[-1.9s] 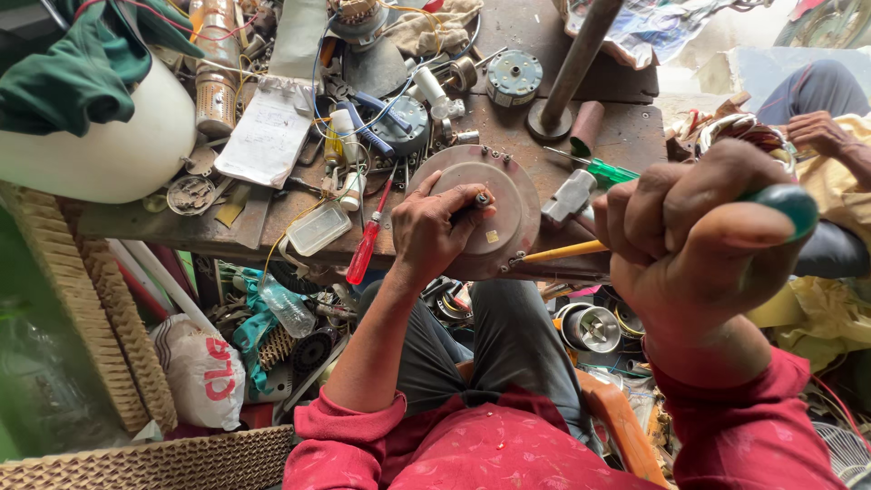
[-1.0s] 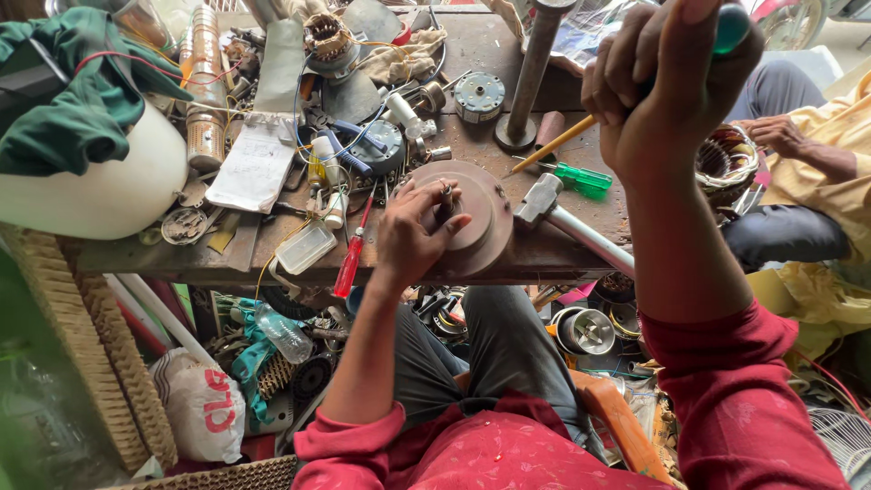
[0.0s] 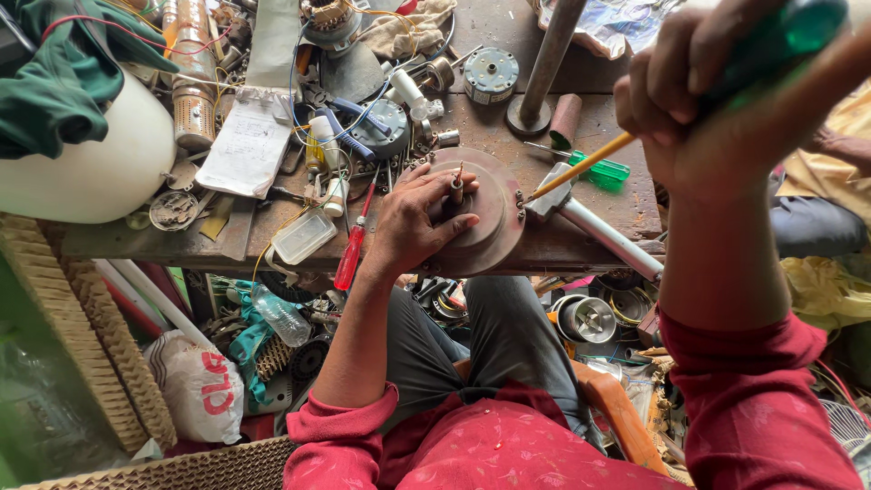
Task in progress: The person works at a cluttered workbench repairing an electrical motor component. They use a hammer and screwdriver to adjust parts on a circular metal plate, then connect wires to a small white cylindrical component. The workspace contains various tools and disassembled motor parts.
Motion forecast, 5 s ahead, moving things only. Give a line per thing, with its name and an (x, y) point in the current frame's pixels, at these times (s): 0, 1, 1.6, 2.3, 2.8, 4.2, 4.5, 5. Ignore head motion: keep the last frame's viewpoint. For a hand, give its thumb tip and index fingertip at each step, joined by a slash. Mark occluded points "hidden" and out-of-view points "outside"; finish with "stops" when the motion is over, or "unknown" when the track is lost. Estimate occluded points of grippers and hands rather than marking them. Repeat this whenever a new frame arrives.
long screwdriver with yellow shaft and green handle: (616, 143) (595, 142) (583, 149) (599, 153) (614, 156) (632, 167) (642, 171) (667, 177)
left hand: (477, 222)/(472, 182) (474, 206)/(473, 187) (474, 207)/(473, 186) (472, 208)/(473, 189) (472, 208)/(474, 185) (472, 206)/(476, 189) (472, 206)/(477, 187) (462, 200)/(469, 192)
right hand: outside/(714, 97) (717, 12)/(709, 92) (697, 91)/(730, 112) (748, 58)/(720, 113) (777, 91)/(757, 128) (815, 85)/(773, 130) (810, 75)/(782, 147) outside/(822, 148)

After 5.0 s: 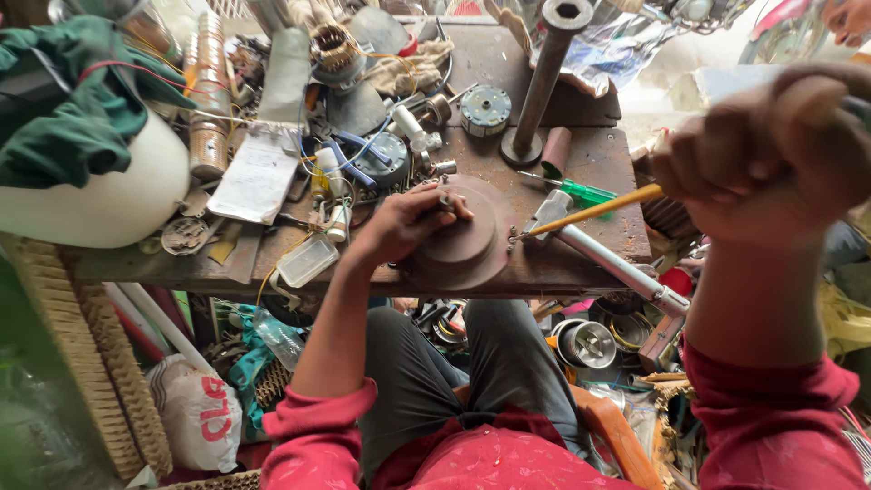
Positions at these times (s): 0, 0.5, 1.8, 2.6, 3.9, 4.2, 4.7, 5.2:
long screwdriver with yellow shaft and green handle: (640, 195) (661, 230) (664, 234) (642, 218) (515, 210) (538, 191) (565, 197) (558, 181)
left hand: (456, 218)/(464, 210) (452, 222)/(443, 205) (458, 219)/(450, 199) (458, 226)/(444, 205) (456, 220)/(444, 202) (458, 229)/(440, 205) (458, 219)/(435, 213) (463, 228)/(425, 209)
right hand: (818, 111)/(774, 168) (867, 208)/(815, 242) (837, 306)/(794, 312) (655, 303)/(664, 301) (541, 264)/(539, 254) (566, 251)/(567, 252) (590, 236)/(600, 231) (591, 220)/(600, 211)

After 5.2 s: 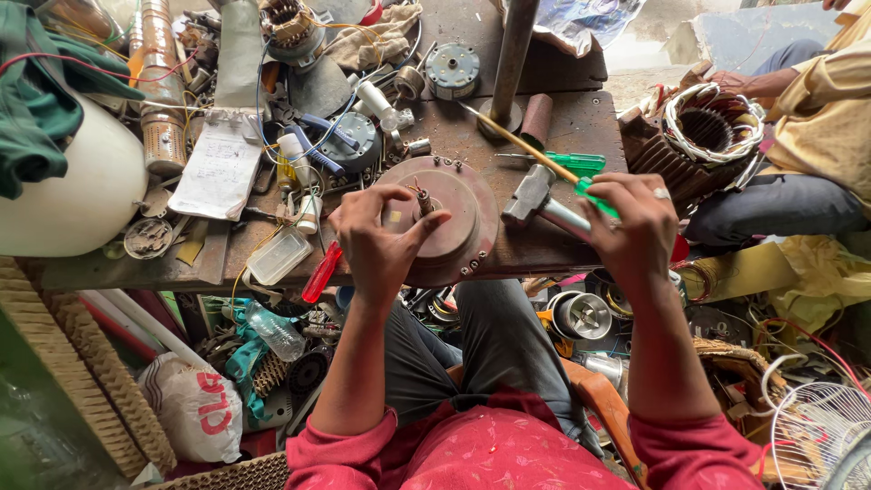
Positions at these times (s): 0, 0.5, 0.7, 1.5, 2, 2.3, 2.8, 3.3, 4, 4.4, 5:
long screwdriver with yellow shaft and green handle: (547, 162) (533, 179) stops
steel hammer with pipe handle: (574, 226) (574, 226) (574, 226) (574, 226) (574, 226) (574, 226) (574, 226) (574, 226) (574, 226) (588, 233) (516, 335)
left hand: (447, 218)/(407, 199) (424, 232)/(387, 185) (426, 232)/(391, 186) (426, 233)/(392, 184) (428, 234)/(390, 185) (427, 236)/(392, 186) (428, 237)/(393, 188) (419, 236)/(383, 190) (443, 206)/(415, 197) (432, 211)/(422, 195) (436, 225)/(404, 175)
right hand: (582, 202)/(592, 193) (433, 208)/(410, 184) (434, 209)/(421, 192) (436, 213)/(413, 188) (429, 208)/(412, 192) (428, 213)/(416, 197) (434, 223)/(458, 183) (542, 285)/(555, 282) (536, 283)/(551, 278) (550, 221)/(553, 186) (519, 318)/(514, 305)

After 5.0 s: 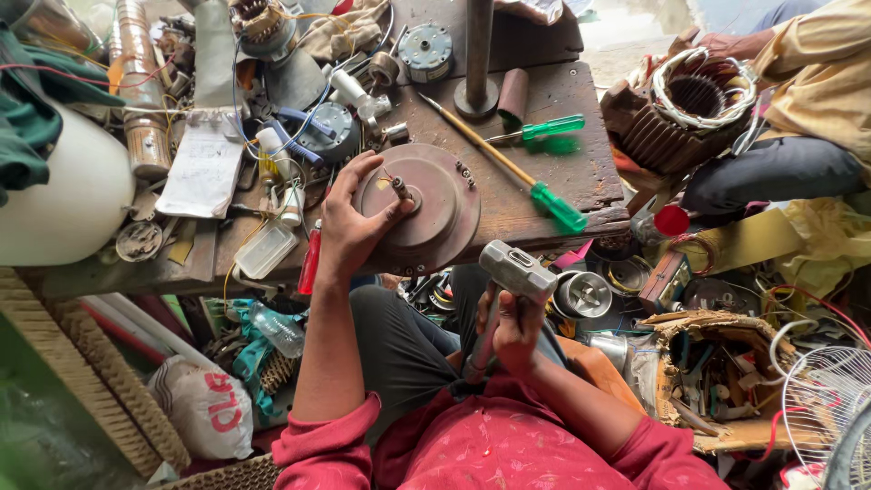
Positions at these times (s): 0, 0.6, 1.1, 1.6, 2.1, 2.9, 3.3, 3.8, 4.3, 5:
steel hammer with pipe handle: (499, 310) (538, 296) (525, 297) (521, 300) (521, 301) (520, 300) (521, 298) (513, 294) (520, 296) (523, 299)
left hand: (412, 207)/(377, 160) (413, 210)/(372, 157) (409, 207)/(370, 165) (406, 193)/(391, 183) (416, 206)/(369, 144) (419, 211)/(352, 132) (414, 203)/(371, 146) (417, 216)/(370, 167) (420, 211)/(337, 158) (423, 200)/(366, 149)
right hand: (504, 295)/(500, 283) (570, 291)/(549, 267) (542, 274)/(531, 263) (535, 275)/(524, 264) (531, 273)/(524, 262) (530, 271)/(529, 259) (532, 272)/(528, 257) (522, 265)/(514, 257) (548, 269)/(529, 263) (547, 271)/(525, 275)

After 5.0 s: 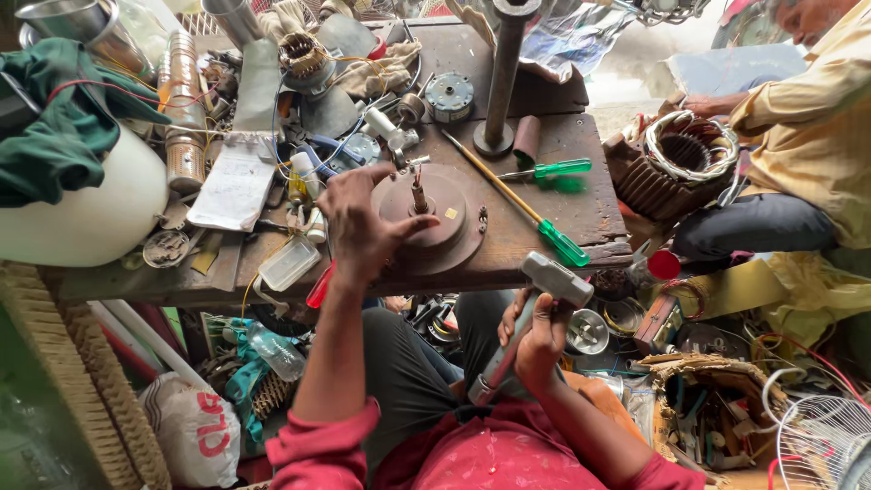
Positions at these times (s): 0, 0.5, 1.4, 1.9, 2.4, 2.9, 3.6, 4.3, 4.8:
round reddish-brown fan motor housing: (426, 219) (423, 222) (427, 222) (427, 222) (426, 223) (426, 222) (427, 221) (428, 198) (427, 188)
left hand: (438, 220)/(389, 171) (432, 200)/(403, 203) (438, 215)/(411, 193) (422, 212)/(420, 186) (443, 218)/(397, 165) (429, 209)/(376, 153) (442, 210)/(406, 184) (442, 208)/(416, 163) (425, 191)/(412, 171)
right hand: (549, 296)/(528, 299) (544, 294)/(532, 285) (543, 295)/(537, 278) (543, 294)/(532, 283) (543, 294)/(531, 285) (540, 295)/(533, 284) (541, 293)/(535, 283) (539, 305)/(532, 289) (532, 319)/(528, 298)

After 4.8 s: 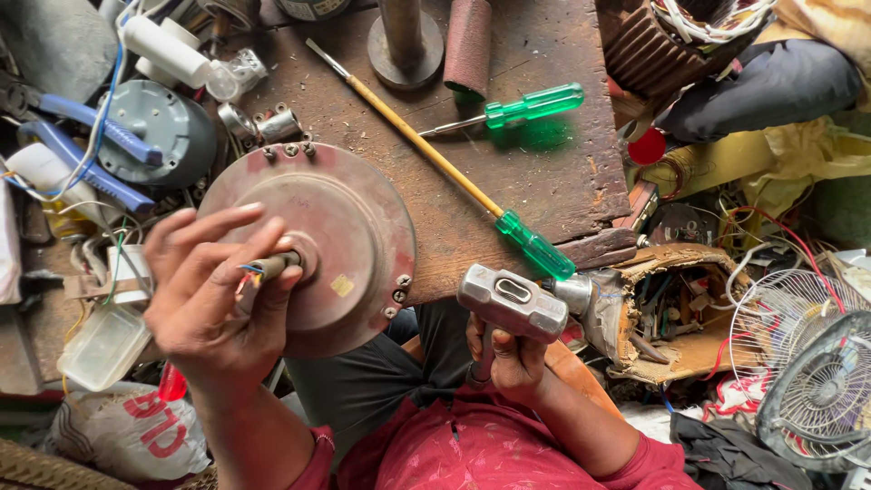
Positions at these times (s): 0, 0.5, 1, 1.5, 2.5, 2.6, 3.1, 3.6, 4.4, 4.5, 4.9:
round reddish-brown fan motor housing: (308, 248) (318, 254) (312, 261) (312, 265) (312, 261) (309, 264) (316, 271) (311, 270) (316, 272) stops
steel hammer with pipe handle: (495, 332) (506, 330) (490, 315) (487, 313) (490, 327) (487, 326) (479, 344) stops
left hand: (306, 257)/(272, 223) (333, 255)/(229, 209) (336, 268)/(168, 198) (340, 281)/(165, 202) (235, 256)/(206, 171) (243, 260)/(207, 176) (198, 231)/(231, 162) (321, 258)/(273, 244) (329, 258)/(221, 207) (327, 255)/(224, 216) (307, 273)/(166, 208)
right hand: (496, 337)/(488, 304) (516, 326)/(505, 294) (501, 296)/(492, 275) (496, 291)/(479, 271) (543, 297)/(492, 305) (542, 286)/(485, 297) (508, 304)/(483, 281) (486, 303)/(476, 281) (486, 302)/(487, 271) stops

